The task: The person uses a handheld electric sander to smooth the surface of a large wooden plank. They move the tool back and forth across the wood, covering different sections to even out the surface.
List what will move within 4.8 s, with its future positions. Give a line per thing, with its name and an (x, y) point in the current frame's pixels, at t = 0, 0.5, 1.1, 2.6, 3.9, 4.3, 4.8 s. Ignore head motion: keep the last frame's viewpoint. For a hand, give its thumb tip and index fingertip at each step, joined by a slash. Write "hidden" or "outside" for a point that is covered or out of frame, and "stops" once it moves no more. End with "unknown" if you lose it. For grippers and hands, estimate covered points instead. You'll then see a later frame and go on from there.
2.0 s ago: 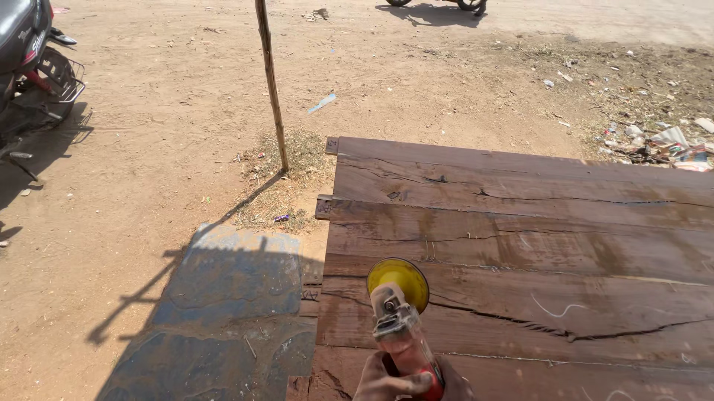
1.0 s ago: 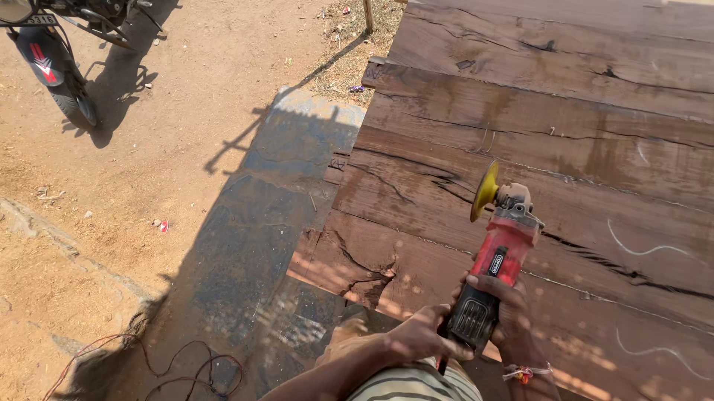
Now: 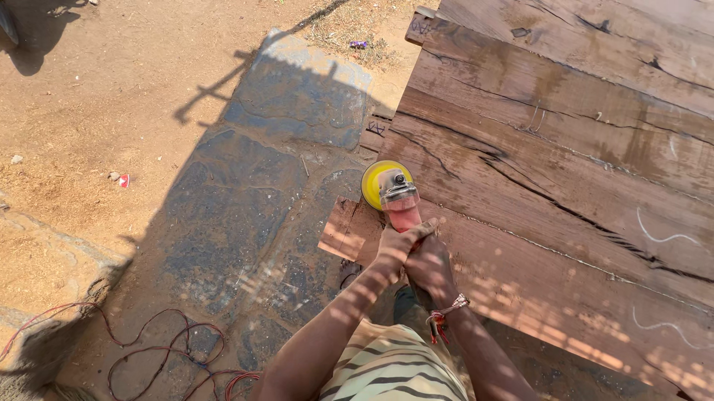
red electric sander with yellow disc: (402, 209) (439, 235) (448, 251) (391, 244) (469, 294) (467, 305) (432, 242)
left hand: (429, 222)/(424, 234) (466, 254)/(458, 254) (472, 277)/(452, 265) (417, 263)/(411, 261) (498, 324)/(466, 307) (489, 340)/(454, 304) (445, 271)/(439, 278)
right hand: (405, 249)/(411, 247) (431, 271)/(443, 274) (422, 291)/(438, 294) (394, 291)/(396, 281) (457, 334)/(469, 332) (449, 339)/(458, 335) (423, 289)/(426, 293)

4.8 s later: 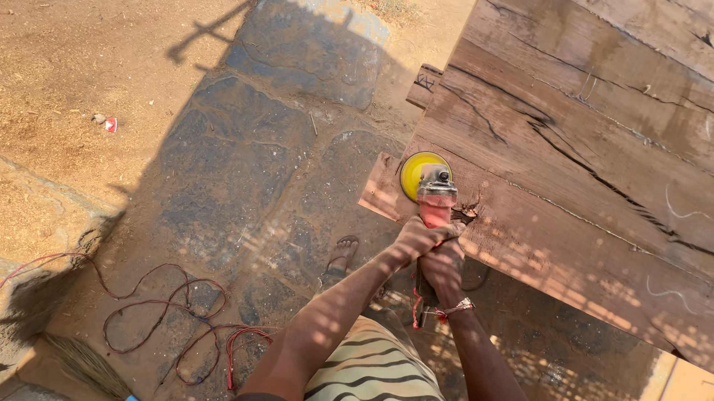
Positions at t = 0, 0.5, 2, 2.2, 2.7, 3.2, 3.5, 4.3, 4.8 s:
red electric sander with yellow disc: (436, 203) (436, 205) (419, 225) (461, 242) (530, 252) (394, 164) (460, 217) (547, 256) (583, 260)
left hand: (446, 232)/(439, 239) (445, 241)/(449, 239) (449, 247)/(440, 249) (490, 270)/(470, 261) (549, 288)/(514, 265) (429, 188)/(419, 195) (497, 250)/(486, 253) (569, 303)/(561, 297) (586, 303)/(572, 294)
right hand: (422, 249)/(424, 253) (427, 247)/(429, 250) (414, 266)/(423, 265) (450, 284)/(462, 280) (488, 291)/(513, 285) (415, 238)/(428, 228) (443, 272)/(451, 269) (522, 307)/(534, 305) (536, 292)/(535, 296)

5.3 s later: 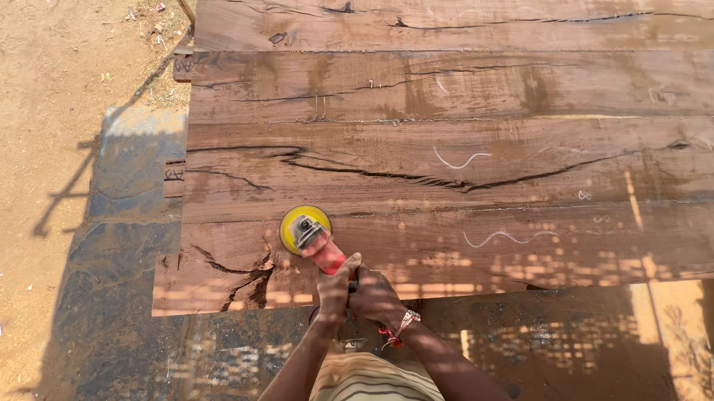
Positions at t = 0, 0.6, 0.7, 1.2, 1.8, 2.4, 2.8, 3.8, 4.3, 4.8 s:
red electric sander with yellow disc: (319, 245) (445, 240) (390, 235) (294, 226) (406, 242) (279, 242) (250, 221) (291, 261) (434, 265) (526, 288)
left hand: (356, 256)/(356, 257) (454, 274)/(438, 267) (410, 265)/(398, 258) (319, 242)/(315, 246) (426, 273)/(416, 268) (308, 257)/(307, 258) (278, 233)/(278, 240) (327, 277)/(330, 279) (467, 291)/(451, 286) (544, 330)/(499, 301)
right hand: (370, 277)/(380, 268) (429, 290)/(440, 283) (391, 292)/(399, 283) (313, 283)/(316, 271) (414, 300)/(419, 301) (323, 291)/(327, 284) (274, 275)/(280, 263) (311, 314)/(329, 294) (436, 320)/(447, 309) (495, 325)/(503, 321)

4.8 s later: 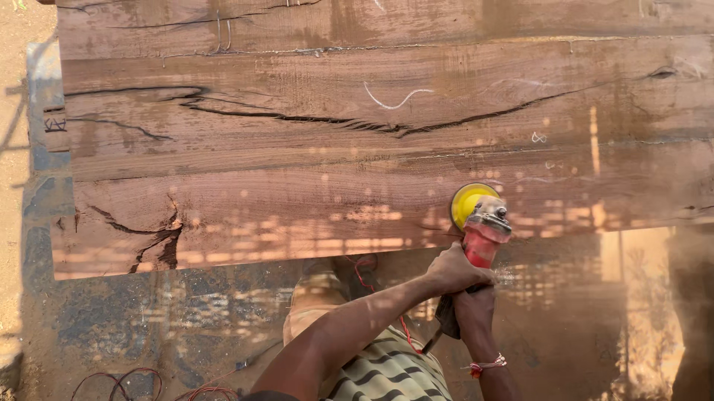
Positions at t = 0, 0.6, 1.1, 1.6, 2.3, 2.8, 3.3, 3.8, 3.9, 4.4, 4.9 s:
red electric sander with yellow disc: (483, 237) (368, 187) (482, 195) (575, 179) (474, 203) (535, 202) (490, 198) (554, 179) (567, 176) (483, 188) (588, 180)
left hand: (496, 279)/(458, 251) (403, 209)/(396, 211) (517, 229)/(487, 216) (605, 215)/(575, 209) (523, 222)/(507, 220) (586, 230)/(544, 217) (537, 219)/(517, 216) (605, 203)/(574, 190) (616, 203)/(589, 203) (531, 201)/(522, 206) (628, 217)/(584, 205)
right hand: (449, 276)/(460, 271) (383, 246)/(379, 244) (475, 247)/(490, 239) (548, 227)/(554, 228) (487, 258)/(493, 248) (536, 257)/(550, 252) (499, 255)/(506, 246) (552, 232)/(560, 223) (559, 231)/(559, 236) (512, 237)/(518, 227) (567, 236)/(575, 237)

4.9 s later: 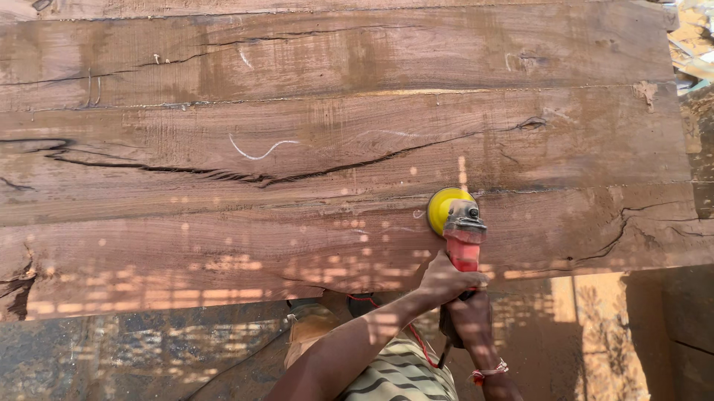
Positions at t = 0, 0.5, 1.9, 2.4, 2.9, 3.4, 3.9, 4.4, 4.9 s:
red electric sander with yellow disc: (464, 238) (345, 247) (420, 243) (221, 255) (350, 202) (295, 188) outside outside outside
left hand: (485, 280)/(459, 262) (376, 271)/(365, 265) (427, 289)/(409, 278) (257, 267)/(254, 271) (363, 235)/(351, 226) (312, 220)/(302, 212) (21, 237)/(32, 241) outside outside
right hand: (446, 290)/(456, 291) (365, 305)/(377, 295) (401, 298)/(417, 294) (251, 301)/(273, 281) (341, 253)/(361, 248) (289, 242)/(313, 229) (29, 290)/(63, 262) outside outside/(25, 250)

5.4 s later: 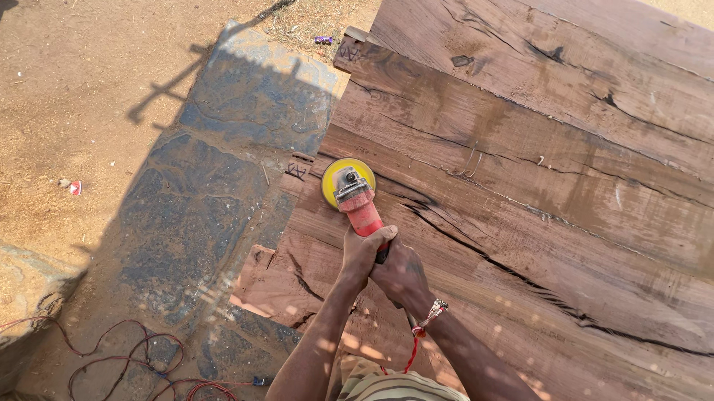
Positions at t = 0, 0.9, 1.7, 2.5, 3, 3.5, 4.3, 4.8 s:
red electric sander with yellow disc: (359, 206) (446, 229) (372, 147) (482, 203) (531, 222) (569, 251) (487, 213) (600, 262)
left hand: (391, 228)/(382, 226) (474, 262)/(455, 247) (401, 173)/(391, 170) (506, 240)/(487, 227) (553, 262)/(532, 252) (596, 293)/(574, 283) (520, 242)/(507, 240) (626, 306)/(604, 296)
right hand: (367, 262)/(386, 247) (438, 281)/(458, 275) (373, 204)/(391, 193) (463, 256)/(486, 255) (505, 269)/(518, 274) (541, 297)/(563, 296) (478, 265)/(496, 259) (569, 305)/(584, 308)

